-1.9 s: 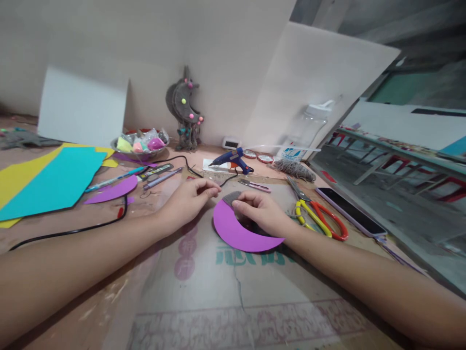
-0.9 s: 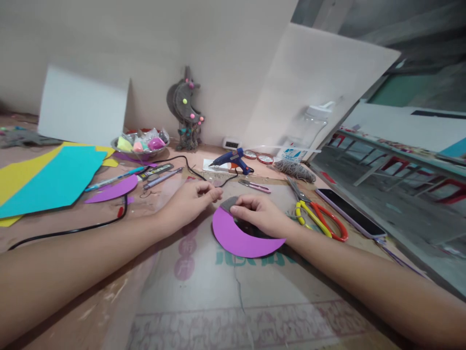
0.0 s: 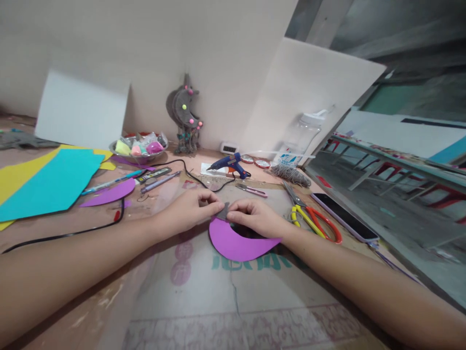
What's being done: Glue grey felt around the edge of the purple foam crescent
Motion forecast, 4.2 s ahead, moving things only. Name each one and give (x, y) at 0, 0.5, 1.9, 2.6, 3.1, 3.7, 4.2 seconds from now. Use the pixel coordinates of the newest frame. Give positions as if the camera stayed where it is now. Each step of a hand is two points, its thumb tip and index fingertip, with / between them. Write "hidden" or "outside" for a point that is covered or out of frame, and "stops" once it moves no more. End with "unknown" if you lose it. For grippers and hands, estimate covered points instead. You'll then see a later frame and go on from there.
purple foam crescent with grey-wrapped tip: (236, 246) (235, 242) (245, 233) (247, 230) (247, 230) (248, 225) (246, 225)
right hand: (227, 216)/(228, 222) (227, 216)/(228, 219) (229, 212)/(230, 212) (229, 209)/(230, 210) (229, 209)/(230, 210) (230, 207)/(232, 207) (233, 202)/(230, 206)

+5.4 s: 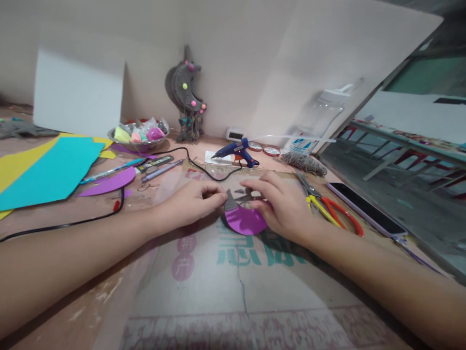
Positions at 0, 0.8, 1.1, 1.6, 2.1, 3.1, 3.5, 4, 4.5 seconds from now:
right hand: (254, 195)/(244, 180) (250, 200)/(244, 192) (250, 200)/(245, 192) (250, 202)/(244, 193) (252, 201)/(246, 192) (250, 202)/(244, 193) stops

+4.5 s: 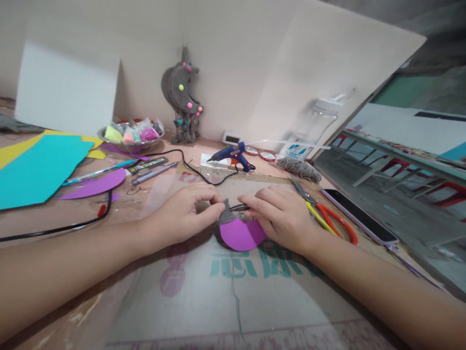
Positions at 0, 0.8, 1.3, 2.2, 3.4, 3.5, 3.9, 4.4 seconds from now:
purple foam crescent with grey-wrapped tip: (242, 234) (243, 232) (242, 228) (243, 229) (243, 229) (243, 230) (240, 229) (236, 223)
small pink-handled thread snips: (242, 207) (243, 206) (250, 196) (252, 204) (251, 203) (252, 203) (251, 213) (255, 225)
left hand: (222, 205)/(219, 215) (222, 202)/(218, 214) (220, 201)/(216, 213) (220, 197)/(216, 210) (220, 200)/(218, 213) (220, 201)/(217, 213) (219, 199)/(214, 211) (222, 194)/(213, 211)
right hand: (246, 211)/(241, 200) (248, 210)/(240, 199) (250, 203)/(245, 192) (246, 211)/(243, 201) (244, 210)/(242, 197) (245, 210)/(242, 197) (241, 217)/(250, 207) (239, 215)/(245, 221)

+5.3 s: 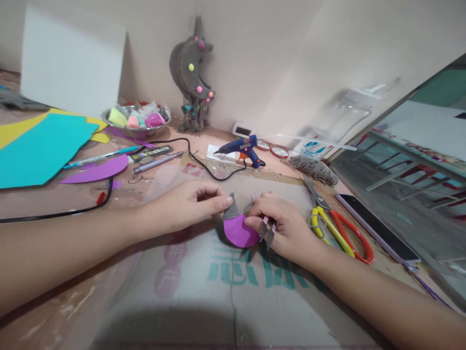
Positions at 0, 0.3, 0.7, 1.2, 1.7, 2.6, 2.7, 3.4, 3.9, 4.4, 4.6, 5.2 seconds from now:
small pink-handled thread snips: (266, 231) (266, 220) (261, 215) (244, 218) (244, 216) (243, 217) (243, 217) (243, 216) (242, 215) (240, 213) (240, 213) (267, 201)
right hand: (244, 219)/(254, 228) (248, 220)/(250, 206) (254, 228)/(248, 199) (250, 221)/(244, 213) (247, 219)/(244, 213) (246, 221)/(244, 213) (246, 221)/(244, 213) (247, 220)/(245, 214) (245, 221)/(246, 214) (243, 219)/(245, 213) (243, 220)/(245, 214) (256, 210)/(256, 195)

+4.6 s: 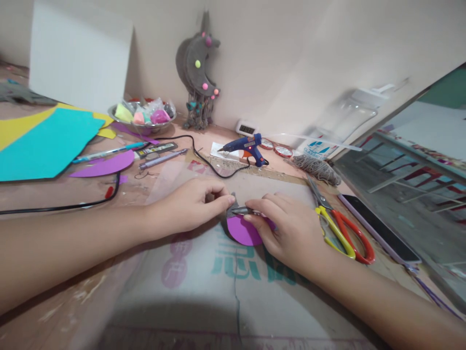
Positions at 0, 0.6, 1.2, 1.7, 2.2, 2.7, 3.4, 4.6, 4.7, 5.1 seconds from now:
small pink-handled thread snips: (245, 210) (273, 199) (262, 240) (263, 242) (264, 241) (263, 240) (263, 212) (247, 211) stops
left hand: (234, 198)/(222, 212) (235, 197)/(223, 211) (240, 206)/(224, 214) (237, 206)/(225, 217) (235, 203)/(221, 215) (237, 207)/(222, 214) (235, 203)/(221, 214) stops
right hand: (248, 217)/(249, 211) (260, 208)/(261, 193) (252, 220)/(254, 222) (249, 220)/(254, 222) (250, 218)/(254, 221) (251, 218)/(254, 219) (261, 225)/(251, 201) (250, 216)/(247, 207) stops

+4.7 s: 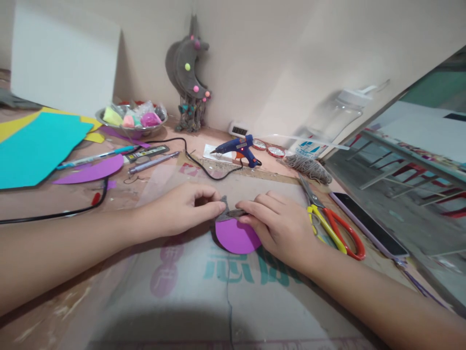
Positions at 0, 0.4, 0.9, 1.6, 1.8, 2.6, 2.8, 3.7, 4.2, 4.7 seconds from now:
purple foam crescent with grey-wrapped tip: (239, 236) (240, 239) (239, 235) (239, 236) (239, 238) (253, 225) (253, 227) (237, 230) (234, 237) (230, 238)
small pink-handled thread snips: (237, 213) (239, 214) (240, 211) (238, 212) (237, 214) (276, 164) (260, 174) (242, 179) stops
left hand: (225, 206)/(210, 217) (225, 205)/(210, 217) (225, 203)/(211, 215) (225, 204)/(210, 216) (224, 206)/(210, 217) (225, 199)/(214, 211) (225, 199)/(227, 204) (220, 194)/(226, 187) (225, 186)/(213, 201) (224, 186)/(212, 202)
right hand: (241, 218)/(239, 208) (242, 217)/(239, 209) (245, 215)/(240, 206) (240, 216)/(238, 208) (239, 217)/(238, 209) (273, 171)/(264, 165) (261, 179)/(258, 162) (247, 199)/(242, 200) (246, 203)/(239, 198) (263, 160)/(262, 150)

